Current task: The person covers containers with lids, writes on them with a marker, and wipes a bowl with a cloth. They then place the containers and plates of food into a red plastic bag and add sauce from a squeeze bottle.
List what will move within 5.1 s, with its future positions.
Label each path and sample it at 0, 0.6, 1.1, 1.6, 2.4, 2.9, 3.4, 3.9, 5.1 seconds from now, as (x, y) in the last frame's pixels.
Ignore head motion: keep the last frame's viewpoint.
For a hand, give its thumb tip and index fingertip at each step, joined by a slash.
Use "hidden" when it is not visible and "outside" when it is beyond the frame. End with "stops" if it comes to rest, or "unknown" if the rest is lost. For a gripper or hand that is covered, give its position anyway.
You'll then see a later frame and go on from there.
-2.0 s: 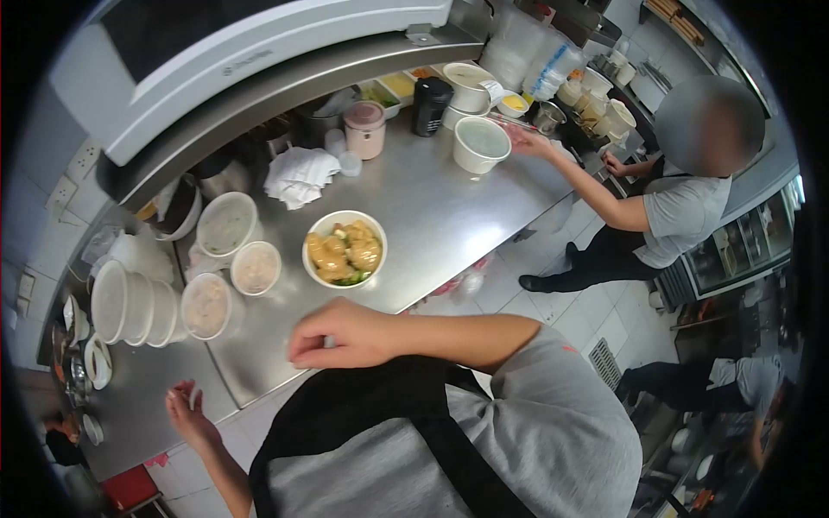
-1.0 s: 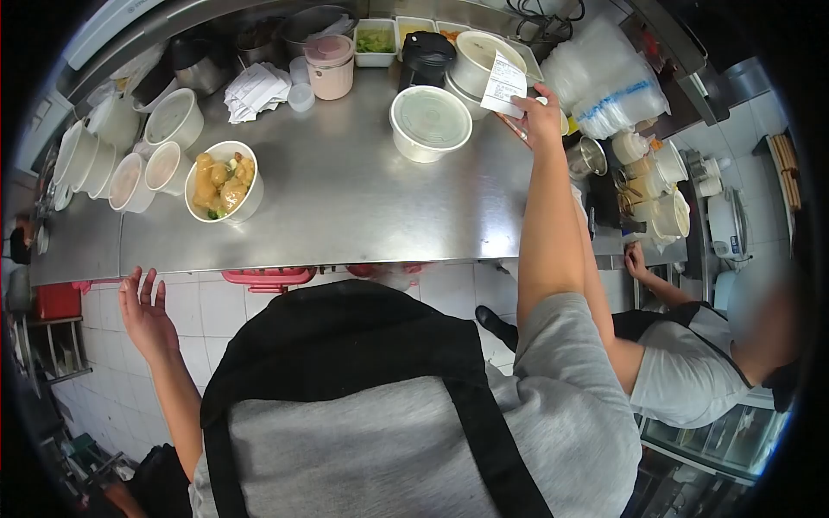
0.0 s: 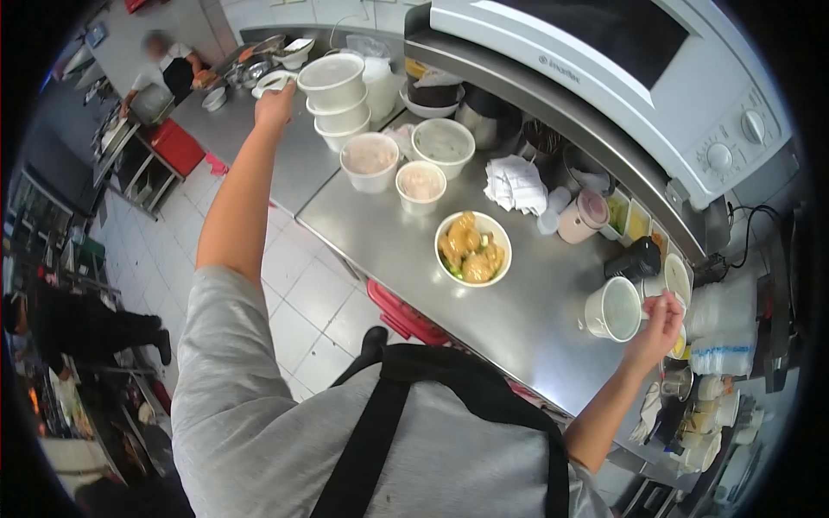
white paper bowl with clear lid: (333, 80) (339, 82) (517, 325) (605, 381) (602, 370) stops
strip of clear tape: hidden hidden hidden hidden hidden (675, 450) (666, 430) (647, 392) hidden
left hand: (294, 82)/(285, 96) (299, 63)/(301, 61) (515, 278)/(519, 276) (614, 360)/(614, 356) (678, 471)/(670, 469) (677, 454)/(671, 456) (674, 489)/(674, 485) (638, 365)/(639, 351) (615, 418)/(643, 398)
right hand: (662, 300)/(662, 293) (432, 230)/(435, 221) (552, 351)/(549, 334) (686, 464)/(686, 461) (675, 503)/(680, 500) (619, 489)/(622, 492) (615, 483)/(616, 481) (661, 416)/(669, 408) (643, 441)/(655, 432)

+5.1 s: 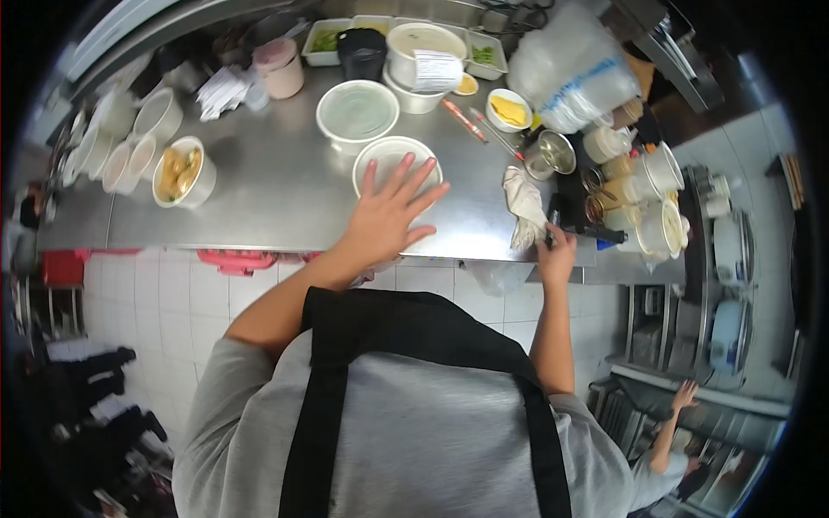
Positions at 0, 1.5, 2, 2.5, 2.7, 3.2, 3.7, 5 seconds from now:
black marker pen: (551, 229) (365, 127) (348, 89) (341, 93) (342, 92) (353, 87) (358, 87) (418, 175)
left hand: (422, 229)/(437, 181) (318, 161)/(314, 151) (323, 165)/(317, 156) (321, 164)/(316, 157) (321, 164)/(317, 157) (321, 165)/(317, 158) (321, 166)/(316, 160) (337, 214)/(330, 201)
right hand: (541, 243)/(550, 225) (342, 82)/(311, 91) (325, 63)/(325, 82) (318, 71)/(320, 89) (321, 70)/(322, 87) (329, 68)/(331, 85) (336, 68)/(339, 85) (395, 149)/(397, 163)

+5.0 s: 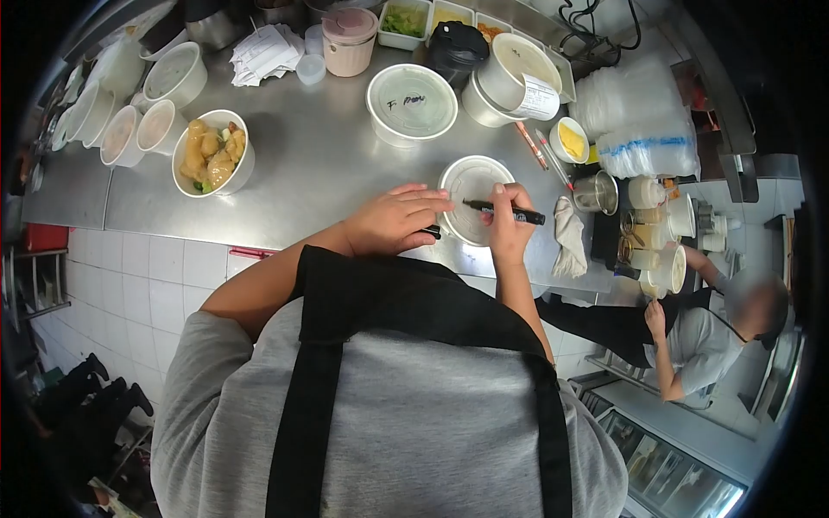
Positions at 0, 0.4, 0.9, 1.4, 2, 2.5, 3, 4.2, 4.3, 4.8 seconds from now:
white paper bowl with clear lid: (475, 198) (475, 198) (475, 198) (475, 198) (475, 198) (475, 198) (475, 198) (416, 80) (417, 79) (391, 113)
lidded paper bowl with greenish contents: (412, 105) (412, 105) (412, 105) (412, 105) (412, 105) (412, 105) (412, 105) (412, 105) (412, 105) (381, 160)
lidded paper bowl with cream-colored contents: (521, 70) (521, 70) (521, 70) (521, 70) (521, 70) (521, 70) (521, 70) (522, 75) (527, 85) (511, 145)
white lidded paper bowl: (484, 105) (484, 105) (484, 105) (484, 105) (484, 105) (484, 105) (484, 105) (497, 115) (498, 125) (466, 190)
black marker pen: (506, 211) (506, 208) (514, 211) (520, 209) (529, 207) (537, 218) (482, 261) hidden hidden (542, 228)
white paper receipt: (539, 97) (539, 97) (539, 97) (539, 97) (539, 97) (539, 97) (539, 97) (527, 99) (525, 109) (495, 173)
left hand: (431, 245)/(421, 227) (430, 244)/(421, 229) (432, 244)/(424, 225) (430, 242)/(423, 225) (430, 242)/(425, 225) (452, 232)/(453, 212) (468, 276)/(466, 260) (381, 70)/(378, 84) (360, 71)/(355, 74) (353, 147)/(335, 133)
right hand: (499, 187)/(497, 202) (501, 186)/(499, 202) (507, 189)/(507, 203) (516, 187)/(514, 202) (528, 183)/(526, 199) (550, 194)/(543, 209) (531, 272)/(542, 264) (530, 115)/(523, 121) (528, 126)/(521, 128) (498, 202)/(494, 203)

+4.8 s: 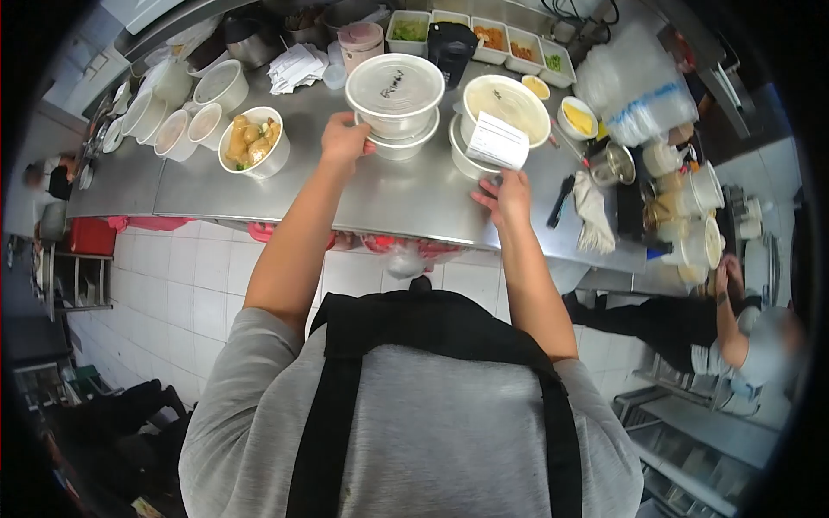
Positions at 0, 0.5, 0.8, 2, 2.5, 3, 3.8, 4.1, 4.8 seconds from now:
white paper bowl with clear lid: (395, 93) (375, 105) stops
lidded paper bowl with greenish contents: (398, 142) (380, 161) stops
lidded paper bowl with cream-colored contents: (505, 111) (479, 128) stops
white lidded paper bowl: (473, 158) (450, 171) stops
white paper receipt: (499, 141) (471, 177) (466, 182) (473, 167) stops
left hand: (369, 126)/(355, 119) (362, 388)/(393, 368) (337, 431)/(368, 414) (396, 412)/(393, 401) (394, 406)/(391, 396) (398, 395)/(396, 384) stops
right hand: (504, 165)/(502, 169) (489, 193)/(512, 177) (487, 200)/(511, 185) (410, 245)/(420, 238) (409, 276)/(410, 265) (446, 251)/(456, 245) (515, 224)/(527, 220) stops

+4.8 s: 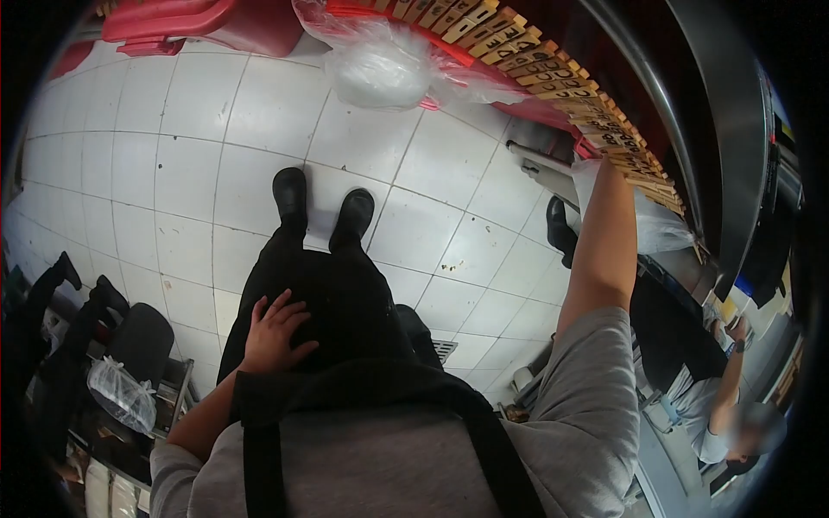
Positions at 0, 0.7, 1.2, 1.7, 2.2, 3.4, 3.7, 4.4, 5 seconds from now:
left hand: (313, 344)/(307, 316) (314, 335)/(310, 291) (315, 342)/(314, 304) unknown
right hand: (598, 113)/(608, 117) (577, 163)/(588, 157) (581, 122)/(578, 113) (592, 117)/(597, 112) (438, 284)/(430, 273) unknown

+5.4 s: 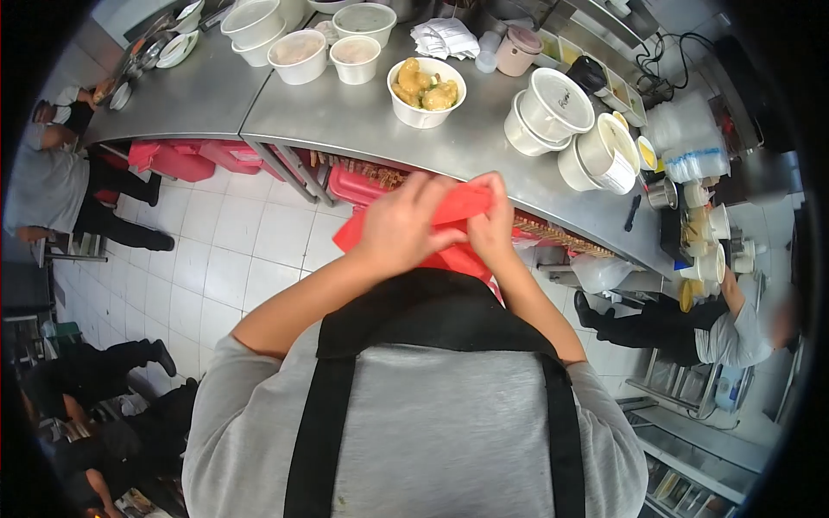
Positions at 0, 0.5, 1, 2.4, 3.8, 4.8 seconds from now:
lidded paper bowl with cream-colored contents: (610, 150) (610, 150) (610, 150) (620, 181) (646, 203) (637, 171)
white lidded paper bowl: (576, 170) (576, 170) (576, 170) (586, 208) (614, 233) (613, 192)
red plastic bag: (434, 236) (429, 202) (487, 265) (691, 152) (608, 221) (605, 205)
white paper receipt: (619, 172) (619, 172) (619, 172) (624, 212) (658, 239) (649, 199)
left hand: (449, 213)/(444, 182) (379, 201)/(378, 178) (404, 180)/(410, 156) (693, 169)/(692, 98) (604, 237)/(584, 176) (577, 232)/(577, 190)
right hand: (459, 203)/(469, 183) (506, 254)/(504, 230) (563, 322)/(564, 279) (622, 217)/(617, 216) (649, 230)/(641, 222) (550, 129)/(549, 122)

